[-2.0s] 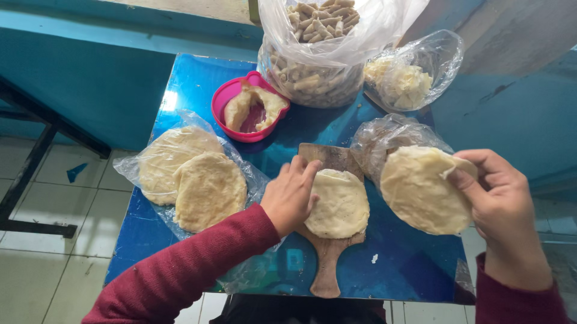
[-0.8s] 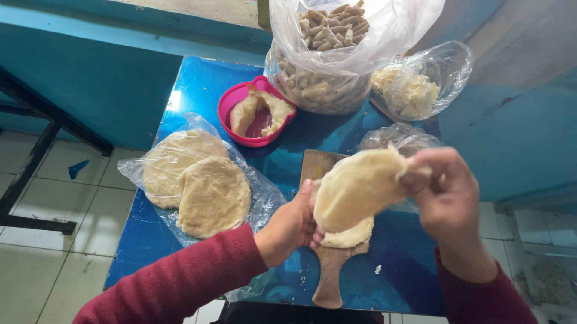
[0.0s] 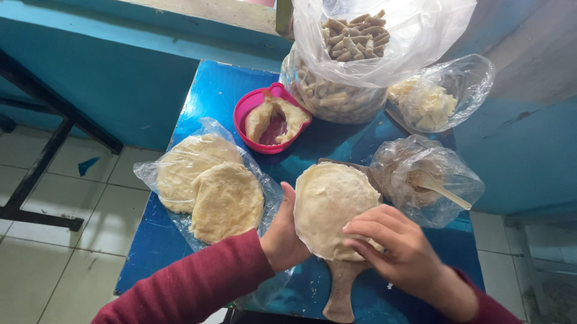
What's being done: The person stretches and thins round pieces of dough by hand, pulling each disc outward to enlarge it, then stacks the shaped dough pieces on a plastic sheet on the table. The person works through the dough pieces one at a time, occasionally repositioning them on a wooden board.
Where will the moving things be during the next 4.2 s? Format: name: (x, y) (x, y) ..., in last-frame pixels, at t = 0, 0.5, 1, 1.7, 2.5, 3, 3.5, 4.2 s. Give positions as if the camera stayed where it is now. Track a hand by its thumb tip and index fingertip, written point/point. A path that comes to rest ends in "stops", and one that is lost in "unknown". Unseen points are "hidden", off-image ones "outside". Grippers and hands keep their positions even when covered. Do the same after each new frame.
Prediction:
stack of round dough sheets: (335, 210) (336, 195) (349, 202) (344, 196) (313, 178) (286, 157) (299, 169) (296, 184)
thin round dough sheet: hidden hidden hidden hidden (380, 187) (406, 148) (396, 170) (352, 205)
left hand: (281, 180)/(346, 185) (325, 206)/(354, 205) (352, 247)/(355, 207) (341, 224)/(350, 190) (284, 170)/(310, 162) (249, 151)/(273, 137) (273, 148)/(290, 144) (288, 166)/(290, 163)
right hand: (344, 244)/(345, 228) (345, 234)/(340, 231) (350, 228)/(346, 226) (349, 211)/(349, 192) (421, 168)/(412, 166) (468, 126)/(457, 136) (411, 140)/(403, 151) (366, 184)/(361, 178)

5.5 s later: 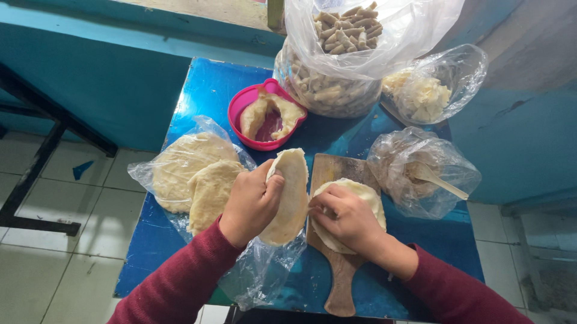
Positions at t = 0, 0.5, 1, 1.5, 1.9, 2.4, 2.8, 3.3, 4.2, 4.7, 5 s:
stack of round dough sheets: (285, 196) (253, 172) (260, 176) (264, 179) (268, 182) (304, 174) (295, 175) (313, 193) (325, 202) (334, 206) (334, 206)
thin round dough sheet: (347, 212) (342, 215) (344, 217) (347, 218) (350, 221) (353, 225) (351, 229) (354, 220) stops
left hand: (279, 172)/(283, 170) (232, 143)/(245, 151) (241, 150)/(255, 146) (248, 153)/(259, 146) (253, 157)/(264, 147) (268, 166)/(292, 156) (262, 167)/(295, 158) (283, 186)/(319, 181) (309, 231)/(328, 193) (317, 235)/(341, 214) (314, 237)/(346, 222)
right hand: (312, 215)/(313, 207) (327, 227)/(334, 198) (346, 267)/(343, 248) (356, 259)/(349, 239) (377, 262)/(365, 253) (370, 204)/(371, 199) (349, 195)/(351, 191) (321, 247)/(322, 234) (326, 241)/(326, 229) (327, 237)/(332, 228) (327, 239)/(334, 230)

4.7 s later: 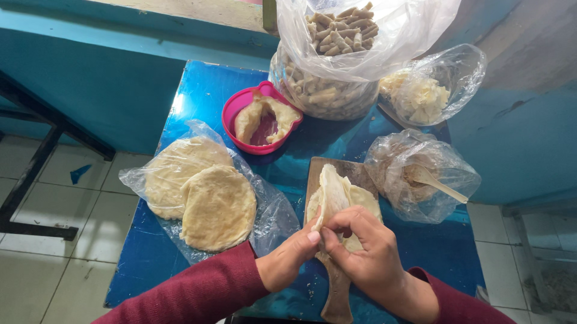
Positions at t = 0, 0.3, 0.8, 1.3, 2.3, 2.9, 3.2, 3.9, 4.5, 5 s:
stack of round dough sheets: (332, 202) (333, 202) (333, 201) (334, 205) (306, 219) (253, 166) (260, 170) (281, 181) (296, 190) (305, 192)
thin round dough sheet: hidden hidden hidden hidden (356, 217) (419, 226) (346, 241) (344, 228) (343, 237) (343, 237)
left hand: (315, 232)/(339, 211) (312, 233)/(344, 219) (325, 234)/(340, 221) (322, 239)/(328, 223) (282, 188)/(311, 180) (214, 154)/(245, 140) (221, 157)/(251, 142) (249, 166)/(284, 158) (257, 190)/(310, 189) (303, 227)/(306, 187)
right hand: (325, 233)/(330, 224) (325, 236)/(332, 227) (334, 233)/(332, 230) (324, 233)/(332, 219) (388, 200)/(365, 191) (445, 203)/(429, 202) (364, 204)/(357, 206) (355, 197)/(358, 180) (302, 231)/(297, 222) (327, 195)/(325, 194)

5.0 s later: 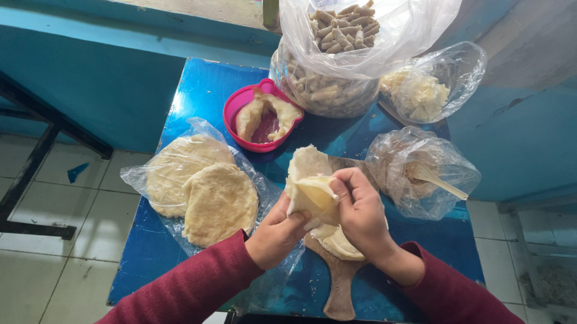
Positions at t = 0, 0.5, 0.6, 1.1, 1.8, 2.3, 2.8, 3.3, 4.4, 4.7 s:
stack of round dough sheets: (309, 183) (314, 189) (312, 187) (306, 191) (276, 175) (279, 175) (287, 179) (294, 183) (317, 194) (320, 198)
thin round dough sheet: hidden hidden hidden (328, 200) (430, 166) (346, 221) (349, 220) (350, 226) stops
left hand: (308, 217)/(310, 179) (311, 214)/(317, 181) (309, 213)/(315, 179) (304, 209)/(312, 175) (252, 178)/(267, 159) (256, 178)/(270, 161) (264, 183)/(272, 165) (272, 187)/(279, 169) (322, 232)/(318, 178) (321, 238)/(297, 167)
right hand: (331, 186)/(329, 185) (313, 223)/(316, 219) (321, 210)/(323, 208) (349, 179)/(346, 178) (442, 136)/(446, 131) (351, 202)/(348, 177) (358, 211)/(354, 176) (358, 194)/(359, 170) (330, 231)/(329, 228) (333, 230)/(331, 223)

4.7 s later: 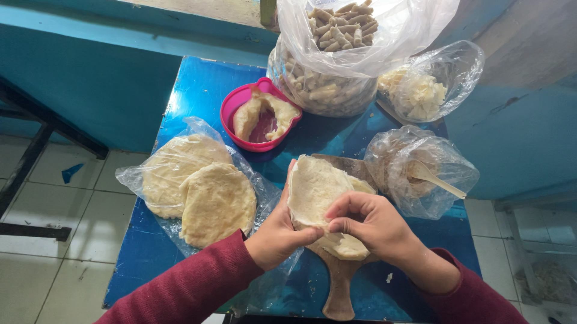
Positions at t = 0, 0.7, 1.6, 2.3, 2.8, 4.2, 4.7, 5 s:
stack of round dough sheets: (318, 193) (319, 193) (320, 195) (316, 189) (313, 195) (324, 227) (286, 194) (266, 171)
thin round dough sheet: hidden hidden hidden (334, 215) (328, 225) (366, 208) (422, 190) (365, 210)
left hand: (319, 233)/(295, 163) (319, 232)/(295, 162) (312, 238)/(300, 163) (316, 212)/(316, 172) (310, 213)/(324, 204) (311, 210)/(329, 205) (263, 175)/(280, 159) (236, 164)/(253, 150)
right hand: (331, 225)/(329, 218) (328, 234)/(324, 228) (326, 217)/(328, 205) (350, 186)/(345, 184) (344, 209)/(339, 201) (381, 189)/(368, 181) (442, 169)/(435, 168) (395, 198)/(379, 180)

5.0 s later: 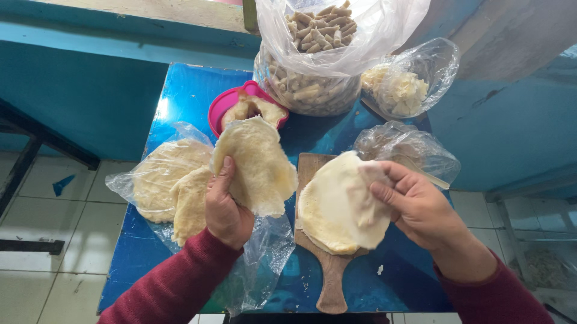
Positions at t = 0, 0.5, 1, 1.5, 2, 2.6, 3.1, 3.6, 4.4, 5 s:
stack of round dough sheets: (255, 167) (260, 169) (267, 170) (273, 173) (283, 169) (333, 187) (342, 196) (333, 200) (288, 163) (277, 155)
thin round dough sheet: (352, 200) (334, 212) (333, 210) (334, 211) (336, 213) (348, 217) (348, 217) (348, 217) (348, 217) hidden
thin round dough sheet: hidden hidden hidden hidden hidden hidden (351, 197) (359, 205) (421, 160) (339, 213)
left hand: (226, 161)/(242, 148) (237, 159)/(247, 145) (245, 161)/(256, 147) (252, 164)/(263, 150) (259, 163)/(278, 149) (308, 177)/(337, 167) (345, 218)/(338, 175) (342, 210)/(346, 184) (279, 163)/(285, 140) (271, 155)/(274, 134)
right hand: (379, 186)/(364, 171) (348, 189)/(338, 171) (348, 229)/(350, 221) (350, 247)/(347, 239) (362, 249)/(357, 238) (351, 225)/(347, 214) (369, 176)/(360, 181) (362, 184)/(358, 184) (433, 131)/(425, 133) (346, 193)/(338, 187)

